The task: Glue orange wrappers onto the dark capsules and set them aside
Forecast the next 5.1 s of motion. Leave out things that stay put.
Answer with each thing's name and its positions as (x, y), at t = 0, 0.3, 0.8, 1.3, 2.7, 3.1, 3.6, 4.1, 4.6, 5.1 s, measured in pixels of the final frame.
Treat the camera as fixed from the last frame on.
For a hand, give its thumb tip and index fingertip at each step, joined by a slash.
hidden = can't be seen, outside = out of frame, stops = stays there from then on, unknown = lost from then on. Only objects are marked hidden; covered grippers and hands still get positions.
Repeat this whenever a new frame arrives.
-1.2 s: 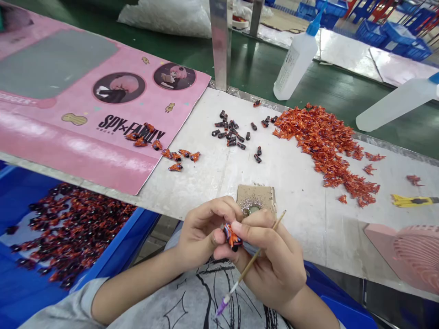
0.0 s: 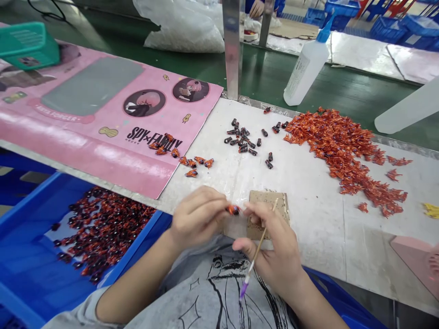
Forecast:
wooden glue stick with purple band: (259, 249) (319, 254) (320, 241) (304, 229) (332, 245) (329, 238) (325, 233) (328, 231) (361, 209) (348, 194)
dark capsule with orange wrapper: (233, 210) (182, 160) hidden hidden hidden hidden hidden hidden hidden hidden
dark capsule: hidden hidden hidden (233, 183) (271, 235) (273, 237) (272, 237) (270, 235) (256, 225) (258, 223)
left hand: (228, 206)/(234, 208) (190, 158)/(187, 161) (224, 140)/(231, 140) (237, 184)/(234, 172) (279, 237)/(271, 224) (284, 239)/(273, 225) (282, 240)/(274, 226) (283, 238)/(272, 225) (262, 222)/(257, 215) (264, 219)/(259, 215)
right hand: (232, 238)/(240, 209) (316, 236)/(294, 194) (284, 219)/(273, 222) (277, 217)/(269, 229) (288, 225)/(279, 237) (287, 221)/(280, 236) (299, 223)/(279, 230) (308, 221)/(287, 224) (350, 189)/(354, 190) (330, 174)/(331, 178)

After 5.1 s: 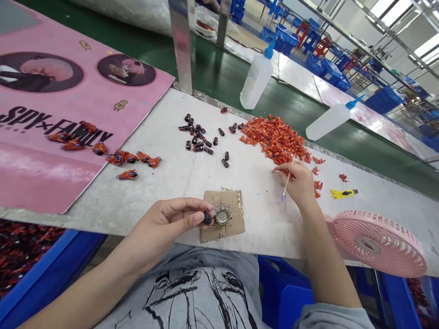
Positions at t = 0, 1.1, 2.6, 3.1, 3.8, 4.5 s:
wooden glue stick with purple band: (287, 184) (263, 243) (267, 244) (263, 241) (247, 257) (282, 220)
dark capsule: (207, 218) (224, 202) (254, 211) (246, 214) (243, 220) (141, 153)
orange wrapper: hidden (249, 209) (259, 213) (251, 216) (239, 216) hidden
left hand: (213, 213)/(210, 210) (234, 201)/(228, 192) (251, 208)/(249, 212) (255, 201)/(239, 224) (234, 215)/(243, 216) (142, 153)/(145, 161)
right hand: (275, 168)/(276, 171) (249, 212)/(251, 200) (250, 213)/(250, 209) (245, 215)/(246, 205) (227, 213)/(239, 222) (287, 213)/(270, 200)

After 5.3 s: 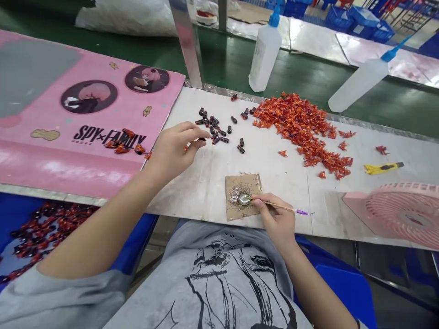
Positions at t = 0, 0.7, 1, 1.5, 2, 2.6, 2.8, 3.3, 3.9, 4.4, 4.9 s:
wooden glue stick with purple band: (280, 207) (286, 194) (281, 204) (275, 210) (265, 194) (270, 204) (279, 201) (285, 200) (280, 202) (316, 197) (293, 182)
dark capsule: (202, 139) (219, 205) (227, 205) (225, 207) (216, 201) (224, 205) (222, 203) (226, 207) (229, 208) (225, 207) (233, 203)
orange wrapper: (283, 154) (283, 154) (283, 154) (283, 154) (283, 154) (283, 154) (283, 154) (283, 154) (283, 154) (283, 154) (275, 167)
left hand: (204, 142)/(212, 144) (226, 200)/(224, 200) (233, 200)/(231, 199) (232, 203)/(227, 201) (222, 198)/(218, 195) (230, 202)/(224, 198) (229, 200)/(224, 197) (233, 204)/(230, 200) (234, 206)/(232, 203) (230, 205)/(228, 200) (237, 199)/(237, 198)
right hand: (255, 198)/(250, 200) (260, 188)/(256, 194) (242, 202)/(239, 206) (236, 208)/(231, 216) (246, 195)/(243, 204) (231, 204)/(229, 211) (244, 197)/(238, 206) (248, 196)/(242, 206) (244, 199)/(237, 207) (302, 174)/(294, 184) (270, 162)/(264, 163)

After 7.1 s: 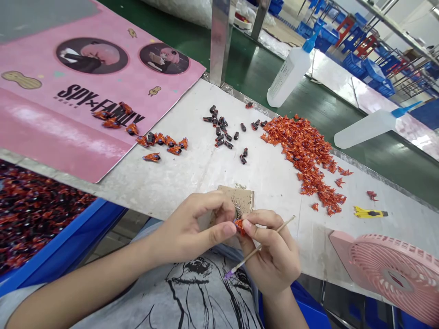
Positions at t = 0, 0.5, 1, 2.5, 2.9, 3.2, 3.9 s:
wooden glue stick with purple band: (261, 246) (261, 266) (262, 254) (271, 232) (270, 222) (276, 232) (275, 240)
dark capsule: (237, 225) (238, 234) (236, 219) hidden hidden hidden hidden
orange wrapper: (241, 227) (247, 235) (231, 218) hidden hidden hidden hidden
dark capsule: hidden hidden hidden (216, 162) (210, 201) (221, 218) (223, 224)
left hand: (248, 225)/(231, 229) (246, 235)/(242, 243) (236, 207)/(229, 224) (216, 164)/(222, 165) (221, 199)/(215, 190) (231, 221)/(226, 211) (233, 223)/(227, 214)
right hand: (241, 226)/(237, 229) (235, 245)/(239, 242) (239, 237)/(233, 225) (253, 206)/(237, 224) (254, 197)/(238, 222) (266, 202)/(240, 226) (253, 211)/(229, 237)

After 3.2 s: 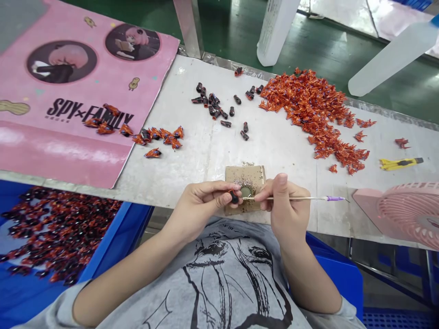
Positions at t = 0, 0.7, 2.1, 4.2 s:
dark capsule: (234, 196) (236, 201) (240, 207) (335, 156)
left hand: (243, 196)/(238, 189) (246, 198)/(239, 192) (248, 204)/(246, 196) unknown
right hand: (277, 169)/(254, 200) (263, 180)/(245, 213) (274, 179)/(251, 208) (389, 188)/(350, 176)

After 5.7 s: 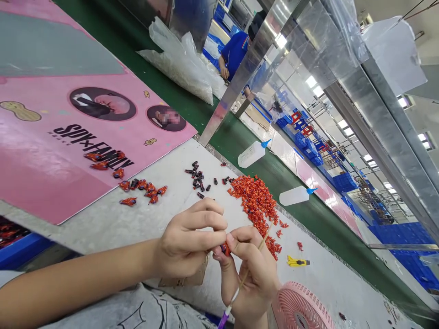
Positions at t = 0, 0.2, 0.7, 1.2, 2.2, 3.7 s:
wooden glue stick with purple band: (243, 281) (248, 274) (247, 274) (251, 265) (221, 275) (221, 258)
dark capsule: (223, 248) (226, 243) (236, 241) (226, 246) hidden hidden
orange wrapper: (227, 249) (231, 244) (230, 238) (233, 248) hidden hidden
dark capsule: (200, 195) (200, 195) (200, 195) (200, 195) (200, 195) (181, 263)
left hand: (219, 240)/(230, 257) (232, 237)/(234, 249) (228, 229)/(224, 243) (224, 250)/(227, 254) (155, 201)/(154, 197) (187, 265)/(191, 250)
right hand: (222, 245)/(217, 246) (223, 243)/(223, 245) (218, 243)/(234, 224) (224, 255)/(225, 254) (231, 258)/(208, 255) (211, 251)/(199, 257)

